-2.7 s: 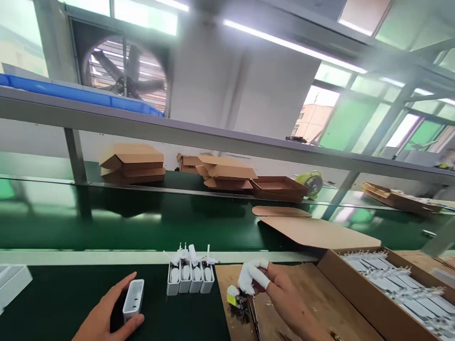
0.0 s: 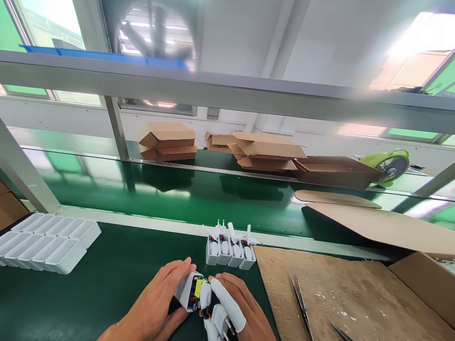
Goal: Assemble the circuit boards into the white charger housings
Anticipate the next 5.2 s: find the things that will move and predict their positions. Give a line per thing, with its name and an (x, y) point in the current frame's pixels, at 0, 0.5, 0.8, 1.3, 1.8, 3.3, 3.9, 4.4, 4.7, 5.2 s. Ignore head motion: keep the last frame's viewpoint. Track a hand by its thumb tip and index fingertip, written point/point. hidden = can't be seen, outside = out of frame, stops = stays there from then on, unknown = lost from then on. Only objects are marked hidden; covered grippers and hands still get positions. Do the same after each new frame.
white charger housing: (188, 291) (186, 292) (188, 294) (194, 301) (194, 295) (195, 310) (196, 312) (185, 257) (202, 253) (204, 255)
left hand: (181, 299)/(192, 266) (183, 300)/(191, 265) (185, 306)/(193, 267) (189, 307)/(193, 266) (193, 328)/(180, 254) (190, 326)/(185, 274) (191, 324)/(190, 276) (186, 262)/(172, 234) (205, 259)/(191, 235) (213, 260)/(199, 242)
right hand: (223, 318)/(211, 281) (222, 312)/(210, 277) (219, 316)/(206, 281) (207, 316)/(193, 298) (205, 309)/(192, 307) (201, 301)/(190, 300) (204, 297)/(192, 305) (265, 264)/(264, 247) (252, 272)/(251, 254) (246, 273)/(247, 252)

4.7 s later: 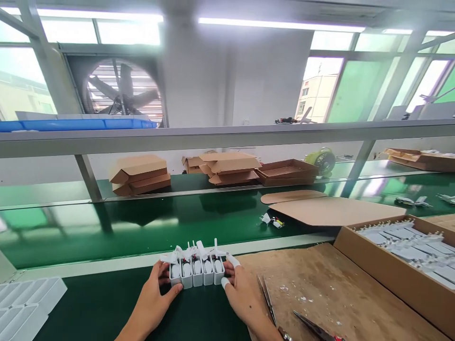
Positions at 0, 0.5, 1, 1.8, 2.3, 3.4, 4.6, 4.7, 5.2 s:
white charger housing: (176, 275) (178, 277) (179, 276) (166, 276) (161, 232) (113, 226) stops
row of four white chargers: (203, 272) (203, 272) (204, 273) (199, 271) (183, 228) (131, 224) stops
white charger housing: (23, 326) hidden hidden hidden hidden (37, 311) (163, 306) (154, 307) (167, 316)
circuit board with wired plug: (277, 224) (277, 224) (277, 224) (277, 224) (277, 224) (181, 293) (171, 281) (171, 277) (171, 286)
left hand: (178, 280)/(166, 260) (185, 278)/(174, 265) (181, 282)/(168, 266) (181, 285)/(174, 267) (178, 237)/(167, 228) (44, 314)/(33, 330) (157, 320)/(156, 275) (155, 311)/(152, 274) (168, 327)/(171, 289)

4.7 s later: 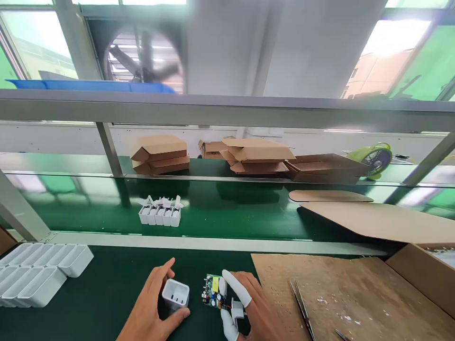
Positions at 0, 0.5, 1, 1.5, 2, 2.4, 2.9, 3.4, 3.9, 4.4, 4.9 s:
white charger housing: (176, 296) (190, 308) (188, 305) (188, 307) (188, 308) (188, 308) (187, 309) (203, 306) (199, 309) stops
circuit board with wired plug: (214, 291) (209, 301) (208, 306) (206, 306) (207, 308) (207, 306) (207, 307) (203, 305) (195, 300) stops
left hand: (178, 301)/(174, 262) (190, 320)/(194, 282) (189, 313)/(190, 277) (187, 317)/(190, 280) (188, 316)/(191, 281) (186, 317)/(191, 278) (187, 319)/(191, 278) (191, 329)/(199, 284) (192, 324)/(183, 268) (196, 334)/(193, 286) (187, 311)/(188, 301)
right hand: (236, 307)/(224, 271) (231, 328)/(217, 287) (228, 317)/(213, 292) (226, 320)/(209, 292) (225, 322)/(210, 294) (230, 332)/(209, 295) (231, 339)/(210, 301) (227, 317)/(208, 301) (212, 320)/(197, 311) (216, 325)/(201, 322) (214, 325)/(195, 309)

